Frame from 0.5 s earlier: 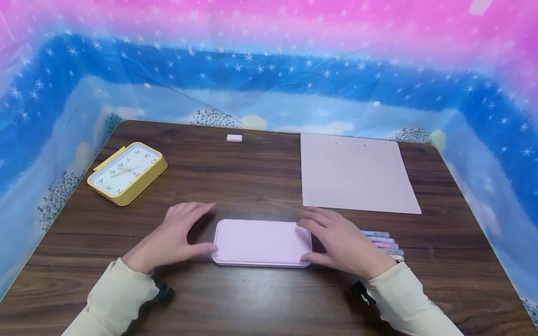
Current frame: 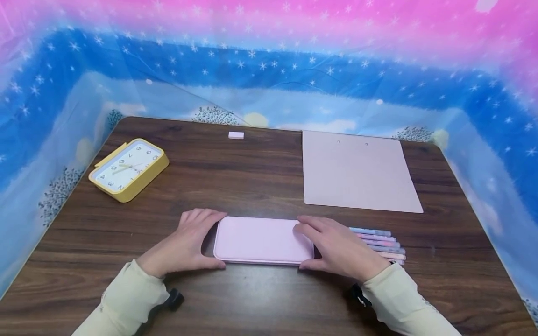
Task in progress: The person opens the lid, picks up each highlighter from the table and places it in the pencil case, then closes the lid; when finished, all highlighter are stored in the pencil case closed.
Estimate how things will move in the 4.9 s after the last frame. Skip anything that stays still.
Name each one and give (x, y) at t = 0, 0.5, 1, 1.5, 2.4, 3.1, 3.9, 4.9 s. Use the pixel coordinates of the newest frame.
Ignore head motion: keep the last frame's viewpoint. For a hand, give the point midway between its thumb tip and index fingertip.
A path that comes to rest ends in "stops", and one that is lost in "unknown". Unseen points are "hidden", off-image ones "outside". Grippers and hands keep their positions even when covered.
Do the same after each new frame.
pink pencil case: (264, 241) (267, 234) (267, 233) (268, 233) (267, 233) (269, 225) stops
right hand: (291, 243) (293, 236) (294, 238) (293, 237) (300, 214) (306, 182) (325, 185) (375, 227)

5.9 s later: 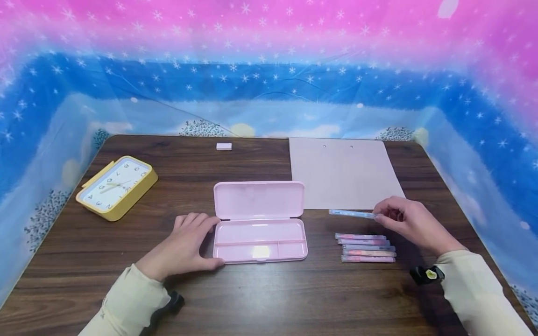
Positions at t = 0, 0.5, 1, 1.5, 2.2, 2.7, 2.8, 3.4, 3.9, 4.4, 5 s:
blue highlighter: (354, 214) (313, 208) (267, 227) (264, 237) stops
pink and purple highlighter: (360, 236) (360, 236) (360, 236) (360, 236) (360, 236) (360, 236) (360, 236) (360, 236) (358, 234) (357, 230) (354, 223)
right hand: (364, 215) (328, 207) (283, 223) (279, 232) (289, 229) (336, 214) (345, 213) (369, 229) (367, 230) (366, 228) (367, 222)

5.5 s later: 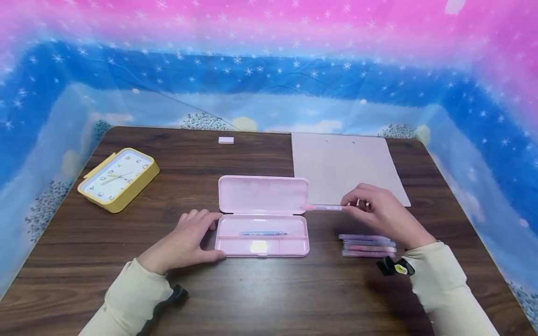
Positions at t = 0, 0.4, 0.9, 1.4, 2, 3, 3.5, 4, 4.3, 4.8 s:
pink and purple highlighter: (326, 207) (288, 213) (271, 226) stops
right hand: (335, 207) (303, 209) (282, 221) (282, 224) (300, 214) (366, 214) (375, 229) stops

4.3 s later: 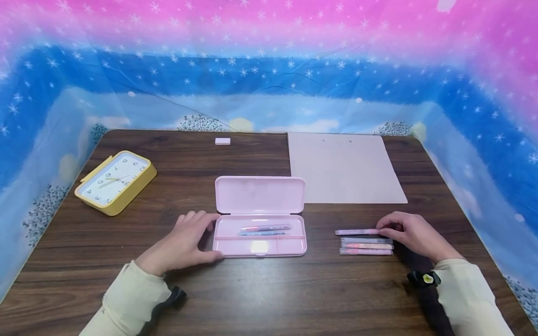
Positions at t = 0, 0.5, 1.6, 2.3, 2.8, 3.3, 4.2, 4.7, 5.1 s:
lilac and pink highlighter: (359, 231) (360, 228) (322, 209) (280, 218) (268, 221) stops
right hand: (368, 228) (371, 227) (339, 208) (297, 215) (283, 219) (282, 220) (329, 214) (367, 225) (383, 230)

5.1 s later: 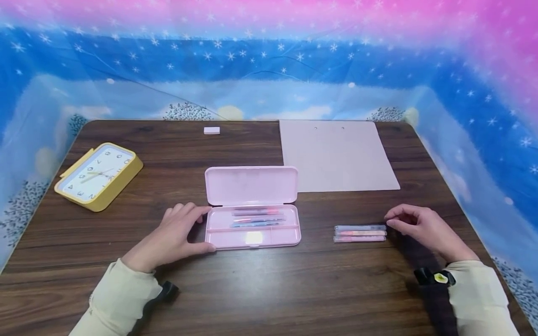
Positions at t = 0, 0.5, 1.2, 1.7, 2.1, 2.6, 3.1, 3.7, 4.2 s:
gray-lavender highlighter: (360, 228) (358, 228) (357, 225) (343, 207) (316, 199) (277, 207) (259, 213) stops
right hand: (375, 219) (366, 223) (367, 221) (357, 209) (332, 199) (297, 203) (277, 208) (275, 210) (280, 208)

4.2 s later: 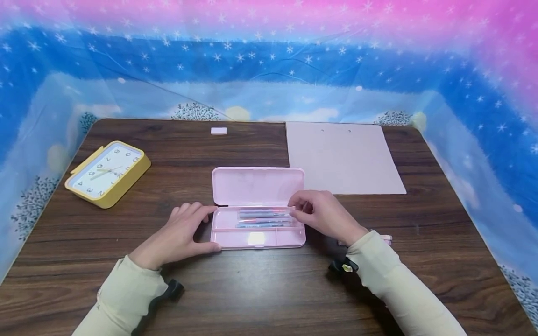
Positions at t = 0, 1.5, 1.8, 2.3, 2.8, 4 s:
peach and pink highlighter: (386, 237) (386, 237) (386, 237) (368, 235) (366, 230) (334, 217)
right hand: (285, 210) (377, 226) (377, 231) (374, 231) (374, 228) (345, 216)

